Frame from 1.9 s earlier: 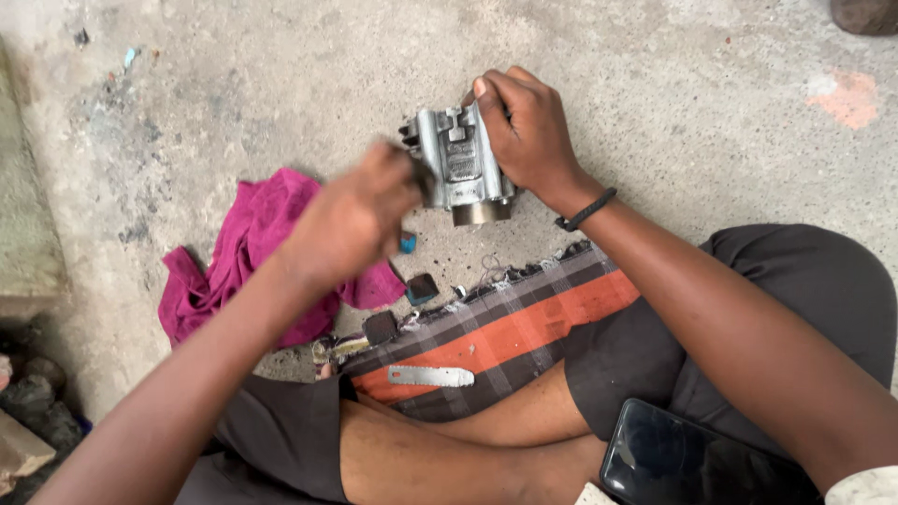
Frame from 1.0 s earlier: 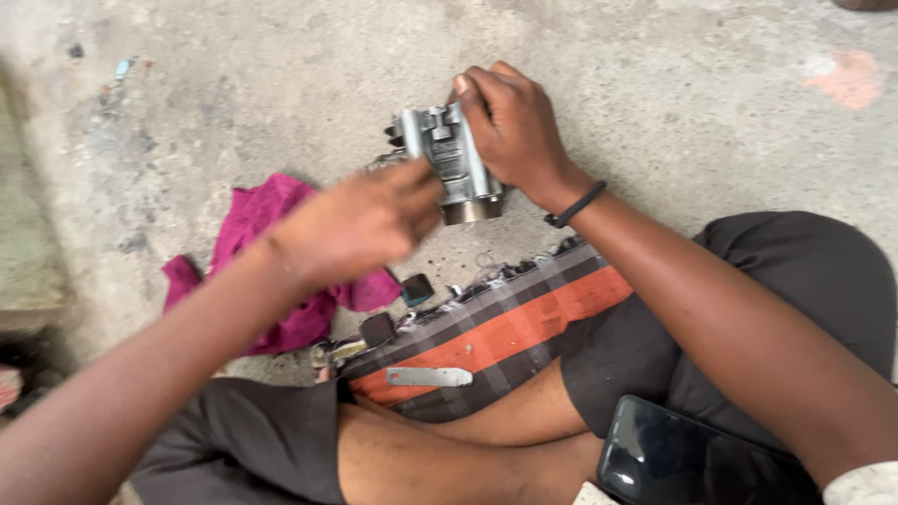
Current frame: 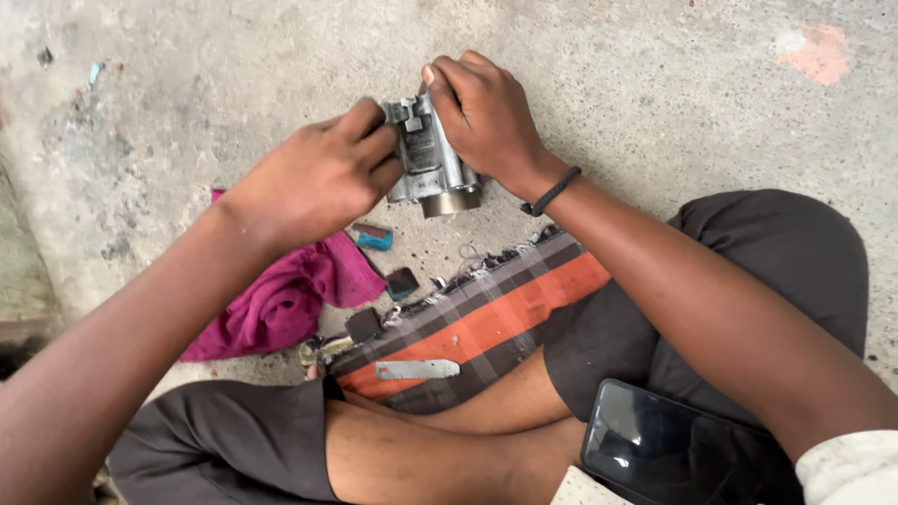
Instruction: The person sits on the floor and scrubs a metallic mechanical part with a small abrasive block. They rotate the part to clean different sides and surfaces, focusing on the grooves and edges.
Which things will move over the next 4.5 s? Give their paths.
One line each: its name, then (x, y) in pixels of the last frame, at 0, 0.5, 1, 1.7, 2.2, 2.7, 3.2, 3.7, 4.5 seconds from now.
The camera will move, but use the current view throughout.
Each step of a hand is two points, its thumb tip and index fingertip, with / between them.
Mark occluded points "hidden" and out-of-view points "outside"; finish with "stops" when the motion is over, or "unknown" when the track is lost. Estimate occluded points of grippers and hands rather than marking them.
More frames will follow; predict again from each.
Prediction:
small dark abrasive block: hidden (375, 138) (350, 168) (369, 177) (385, 170) (415, 177) (393, 131) (413, 191) (393, 148)
left hand: (371, 198)/(387, 184) (373, 217)/(391, 189) (341, 205)/(364, 182) (396, 162)/(389, 159) (408, 167)/(396, 179) (424, 171)/(410, 173) (410, 150)/(396, 146) (417, 186)/(405, 185) (409, 137)/(389, 149)

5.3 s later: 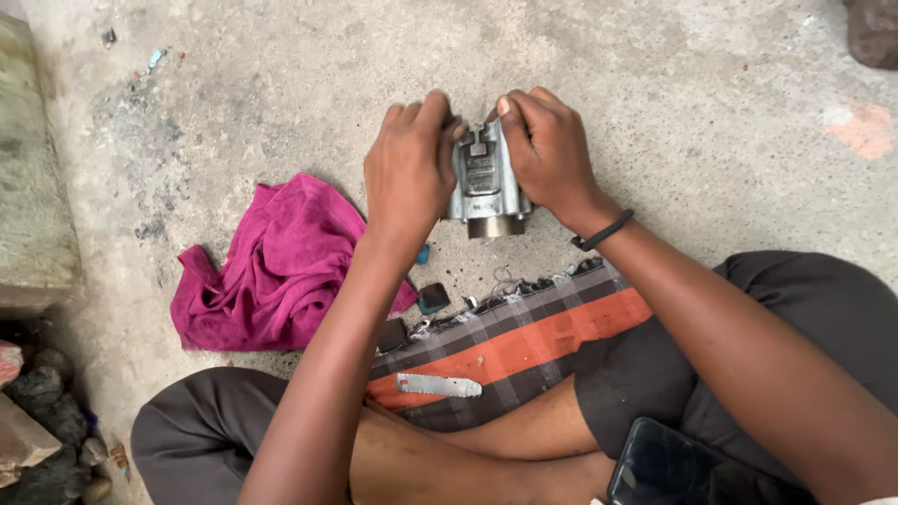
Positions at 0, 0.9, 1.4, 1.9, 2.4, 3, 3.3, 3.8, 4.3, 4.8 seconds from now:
silver metal engine cylinder part: (483, 177) (479, 183) (472, 175) (471, 174) (477, 173) (482, 171) (486, 163) (492, 159) (496, 160) (506, 155)
small dark abrasive block: (449, 128) (447, 206) (466, 229) (524, 281) (476, 249) (410, 203) (426, 203) (410, 175) (384, 211) (412, 199)
left hand: (451, 133)/(440, 132) (446, 213)/(444, 202) (462, 246)/(472, 232) (492, 297)/(497, 269) (542, 299)/(542, 273) (415, 208)/(409, 189) (421, 231)/(416, 190) (415, 217)/(405, 180) (392, 215)/(380, 191) (422, 210)/(406, 191)
right hand: (500, 103)/(498, 122) (503, 108)/(502, 128) (504, 100)/(503, 124) (494, 93)/(491, 116) (499, 92)/(496, 120) (503, 93)/(502, 121) (509, 85)/(509, 115) (510, 84)/(516, 120) (514, 78)/(518, 114) (524, 72)/(527, 108)

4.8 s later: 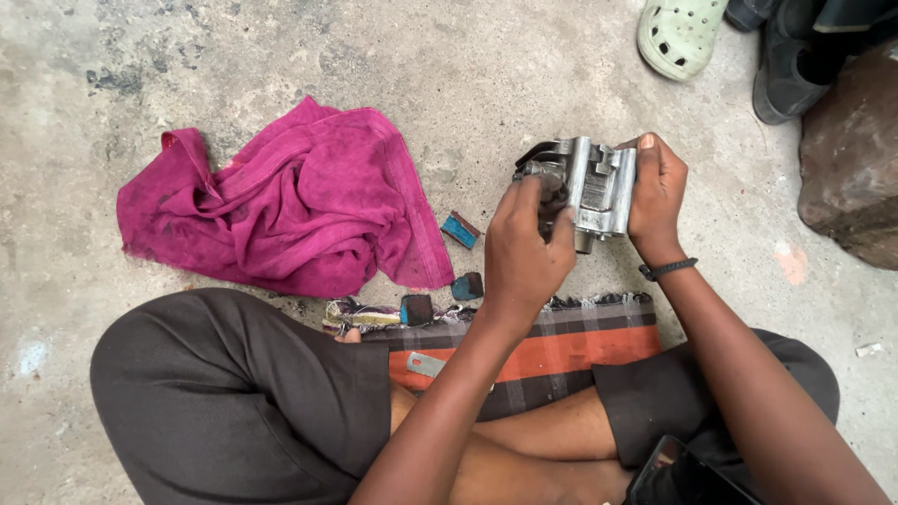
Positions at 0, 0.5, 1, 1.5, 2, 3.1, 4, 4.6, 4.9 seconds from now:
silver metal engine cylinder part: (585, 191) (589, 191) (584, 190) (582, 191) (578, 198) (569, 193) stops
small dark abrasive block: (550, 198) (543, 205) (553, 205) hidden hidden (546, 229) hidden hidden hidden
left hand: (562, 211)/(554, 188) (549, 209)/(552, 193) (557, 215)/(558, 209) (549, 225)/(558, 209) (545, 245)/(557, 227) (560, 250)/(569, 237) (551, 263)/(560, 249) stops
right hand: (648, 137)/(618, 163) (640, 131)/(621, 156) (607, 116)/(611, 144) (602, 122)/(609, 149) (598, 125)/(610, 153) (589, 118)/(602, 151) stops

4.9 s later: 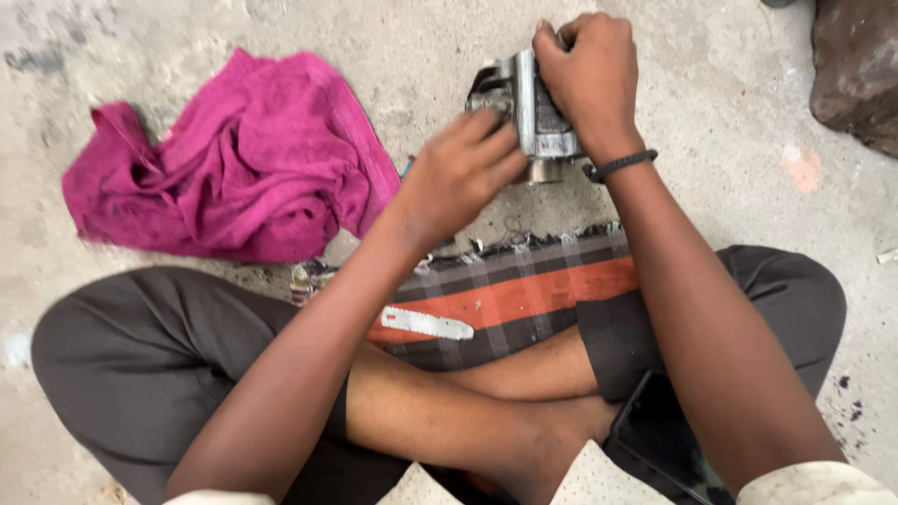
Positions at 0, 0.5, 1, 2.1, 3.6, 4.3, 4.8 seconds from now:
small dark abrasive block: hidden hidden (447, 120) (487, 141) (465, 158) (478, 157) (482, 155)
left hand: (507, 184)/(512, 172) (501, 173)/(507, 165) (465, 132)/(464, 129) (507, 137)/(494, 123) (495, 134)/(476, 152) (496, 135)/(475, 155) (493, 137)/(478, 147)
right hand: (542, 21)/(562, 54) (538, 21)/(562, 54) (545, 16)/(559, 50) (544, 23)/(564, 58) (543, 33)/(566, 59) (551, 32)/(566, 55) (554, 36)/(571, 62)

